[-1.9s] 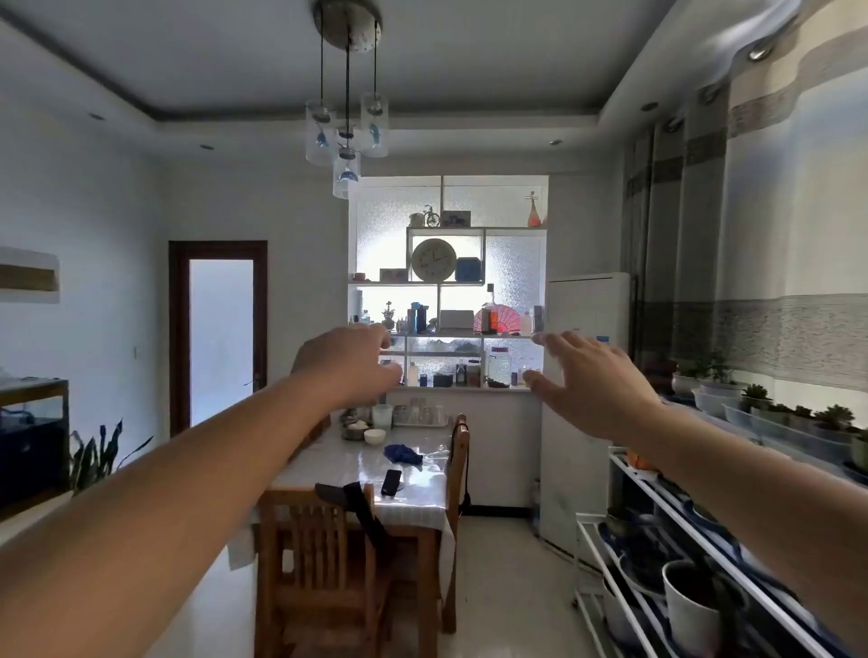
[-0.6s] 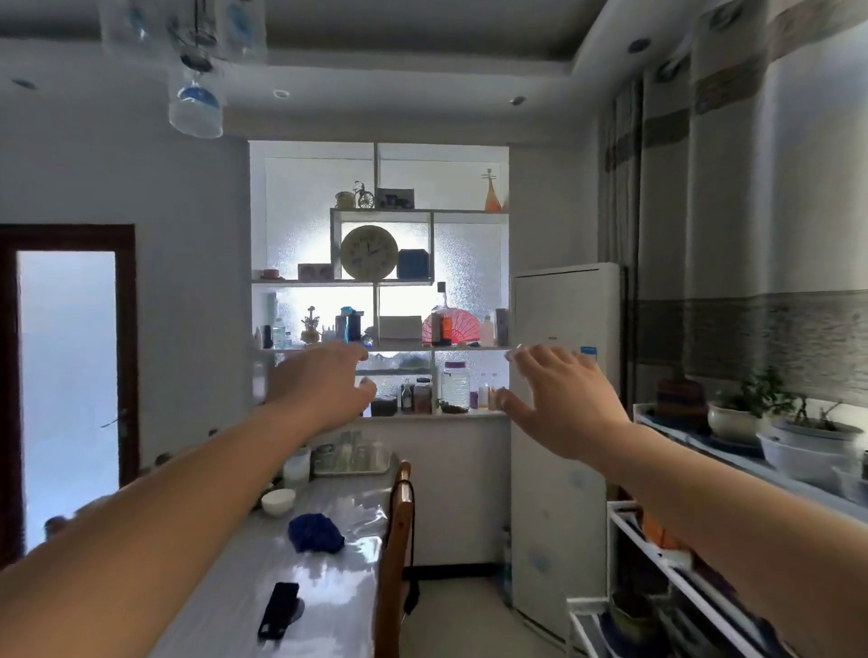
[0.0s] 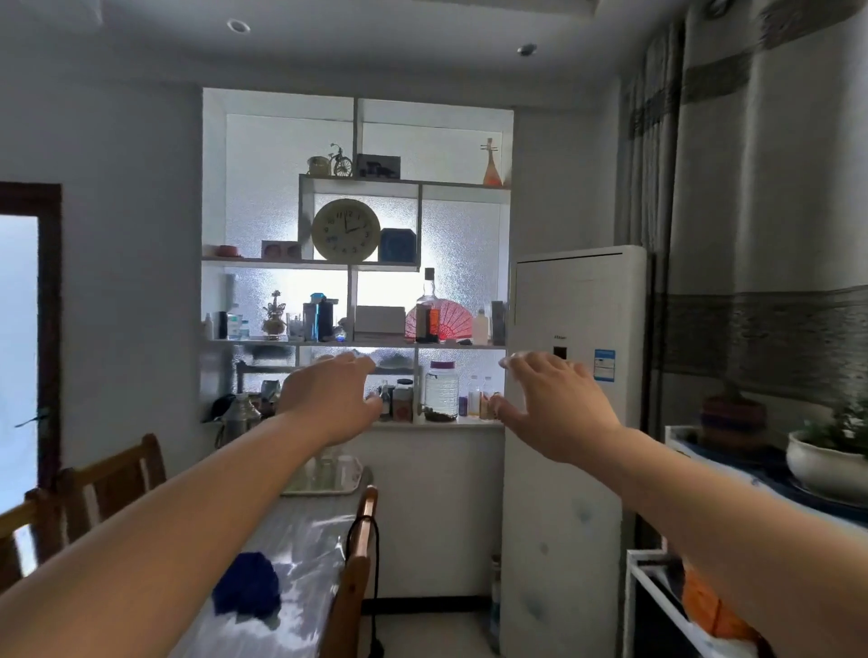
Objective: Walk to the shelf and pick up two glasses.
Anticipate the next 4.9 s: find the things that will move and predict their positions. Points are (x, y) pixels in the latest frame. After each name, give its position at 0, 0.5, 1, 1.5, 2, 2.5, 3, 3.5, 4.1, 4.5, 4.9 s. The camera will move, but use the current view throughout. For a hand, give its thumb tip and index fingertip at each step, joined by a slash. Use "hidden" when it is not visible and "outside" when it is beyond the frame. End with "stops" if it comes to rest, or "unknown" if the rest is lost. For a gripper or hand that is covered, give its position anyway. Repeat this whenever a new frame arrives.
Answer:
left hand: (378, 389)/(375, 359) (381, 344)/(380, 333) (404, 332)/(398, 322) (389, 336)/(383, 328) (358, 330)/(352, 324) (335, 332)/(327, 328) (319, 329)/(310, 321) (305, 324)/(298, 320) (303, 319)/(291, 316) (302, 322)/(285, 313) (301, 324)/(281, 317)
right hand: (491, 394)/(502, 359) (447, 344)/(453, 326) (454, 337)/(457, 325) (435, 338)/(436, 329) (401, 331)/(402, 323) (368, 333)/(366, 326) (345, 330)/(342, 324) (327, 325)/(326, 320) (319, 319)/(322, 314) (315, 320)/(321, 319) (309, 322)/(318, 323)

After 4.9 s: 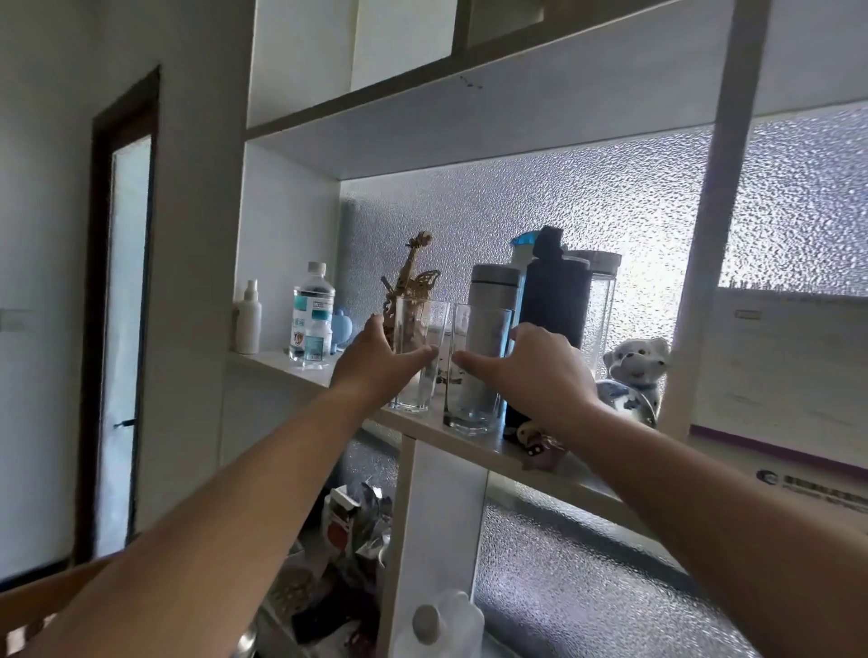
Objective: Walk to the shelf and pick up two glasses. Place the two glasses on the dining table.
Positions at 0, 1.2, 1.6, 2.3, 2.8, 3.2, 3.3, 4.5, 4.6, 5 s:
clear drinking glass: (418, 355) (409, 340) (360, 330) outside hidden hidden hidden hidden hidden hidden
clear drinking glass: (476, 369) (478, 370) (460, 341) (118, 444) outside outside outside outside outside outside
left hand: (437, 346)/(381, 309) (445, 341)/(384, 311) (400, 327)/(325, 292) outside unknown
right hand: (454, 346)/(503, 355) (452, 360)/(496, 355) (438, 336)/(479, 316) (50, 479)/(159, 374) outside outside outside outside outside outside

